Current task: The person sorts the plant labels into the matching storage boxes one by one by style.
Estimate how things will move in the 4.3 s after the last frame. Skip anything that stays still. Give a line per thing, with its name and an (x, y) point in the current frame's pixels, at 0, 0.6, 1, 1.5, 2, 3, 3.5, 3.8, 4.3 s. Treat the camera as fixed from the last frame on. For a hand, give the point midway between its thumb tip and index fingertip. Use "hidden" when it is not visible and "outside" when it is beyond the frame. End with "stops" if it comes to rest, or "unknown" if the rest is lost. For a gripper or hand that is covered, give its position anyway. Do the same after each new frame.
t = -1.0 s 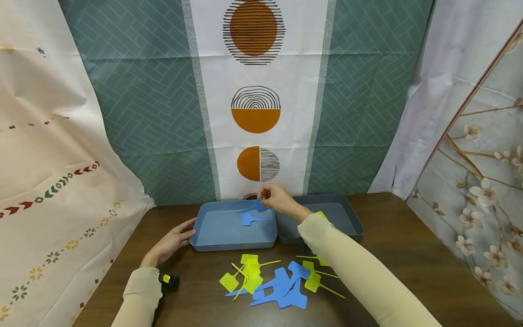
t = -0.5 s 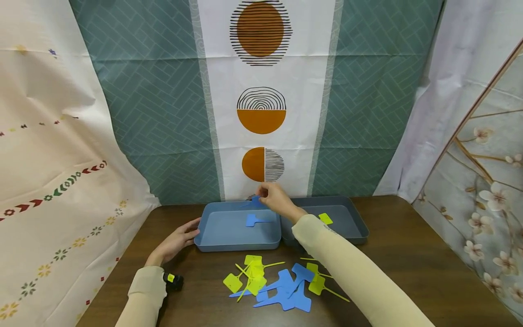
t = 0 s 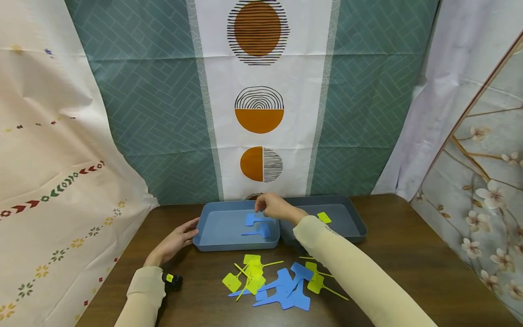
right hand: (259, 215) (263, 212) (271, 215) (288, 226) (302, 233) (321, 256) (321, 263) stops

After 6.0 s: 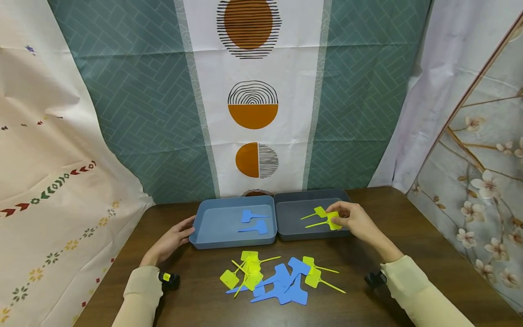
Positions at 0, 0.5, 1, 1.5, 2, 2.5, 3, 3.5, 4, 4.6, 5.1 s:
yellow-green thin-stemmed plant label: (332, 221) (333, 201) (323, 192) (312, 193) (303, 216) stops
right hand: (327, 217) (328, 198) (317, 187) (307, 188) (301, 188) (304, 191) (310, 197) (314, 207) (310, 219) (297, 244) (293, 258)

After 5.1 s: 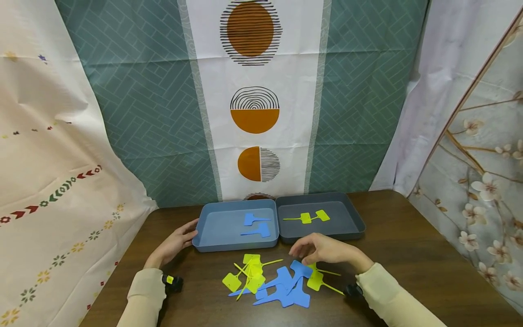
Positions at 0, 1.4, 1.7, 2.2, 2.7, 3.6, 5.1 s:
blue T-shaped plant label: (300, 271) (300, 269) (300, 268) (300, 263) (300, 258) (292, 234) (261, 211)
right hand: (295, 260) (295, 274) (295, 274) (294, 264) (293, 256) (287, 230) (256, 205)

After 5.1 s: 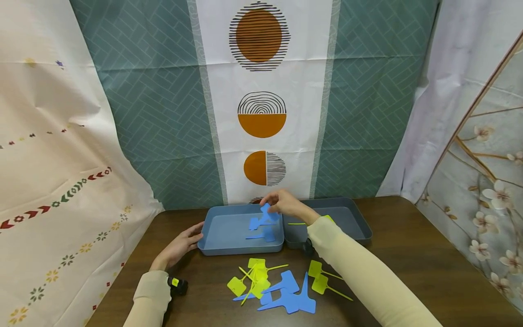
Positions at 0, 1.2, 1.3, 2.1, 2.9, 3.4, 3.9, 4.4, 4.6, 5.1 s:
blue T-shaped plant label: (266, 215) (260, 236) stops
right hand: (261, 209) (260, 212) (262, 213) (286, 224) (299, 242) (306, 256) (309, 262) (307, 271) (307, 272) (308, 267)

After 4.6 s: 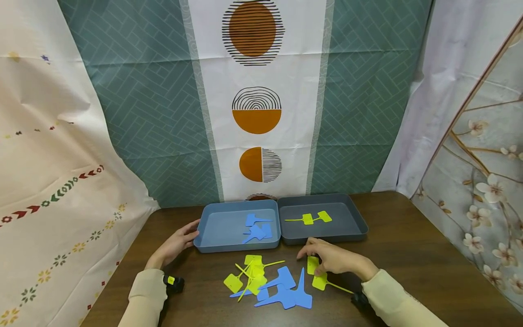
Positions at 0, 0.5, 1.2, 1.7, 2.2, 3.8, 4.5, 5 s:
yellow-green thin-stemmed plant label: (313, 265) (313, 261) (313, 256) (316, 248) (317, 244) (325, 203) (317, 214) (317, 214)
right hand: (303, 269) (304, 263) (308, 258) (310, 246) (313, 242) (320, 200) stops

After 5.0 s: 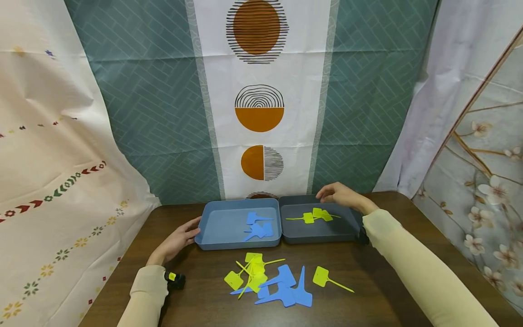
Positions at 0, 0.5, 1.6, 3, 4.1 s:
right hand: (319, 199) (319, 206) (317, 245) (314, 275) (315, 274)

